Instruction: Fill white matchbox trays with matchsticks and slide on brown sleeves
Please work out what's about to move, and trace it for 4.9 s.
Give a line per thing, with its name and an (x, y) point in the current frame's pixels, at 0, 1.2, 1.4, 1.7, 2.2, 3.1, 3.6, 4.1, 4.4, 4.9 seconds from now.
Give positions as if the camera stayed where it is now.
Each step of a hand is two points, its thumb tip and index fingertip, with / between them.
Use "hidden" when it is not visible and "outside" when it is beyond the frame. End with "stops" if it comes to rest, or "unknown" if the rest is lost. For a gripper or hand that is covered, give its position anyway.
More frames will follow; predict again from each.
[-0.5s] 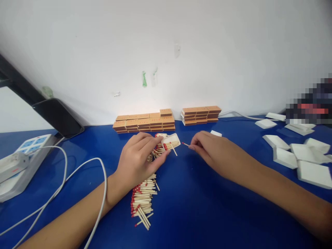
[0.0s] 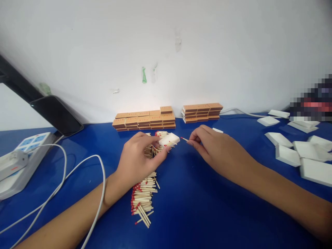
white matchbox tray: (169, 140) (175, 147) (176, 150) (169, 137) (154, 122) (161, 129) (166, 135) (170, 138) (168, 138) (168, 137)
red-tipped matchstick: (185, 140) (177, 149) hidden hidden hidden hidden hidden hidden hidden hidden
red-tipped matchstick: hidden hidden hidden hidden hidden hidden (175, 149) (177, 142) hidden hidden
left hand: (168, 147)/(163, 140) (175, 158)/(174, 147) (176, 160)/(175, 148) (167, 145)/(164, 136) (153, 130)/(150, 127) (160, 136)/(156, 131) (165, 142)/(161, 136) (169, 148)/(165, 138) (167, 146)/(165, 137) (167, 145)/(164, 137)
right hand: (190, 140)/(194, 144) (182, 150)/(183, 153) (183, 150)/(182, 152) (188, 142)/(187, 143) (167, 157)/(154, 150) (173, 150)/(177, 152) (181, 149)/(183, 151) (185, 141)/(187, 141) (183, 149)/(183, 150) (185, 144)/(186, 145)

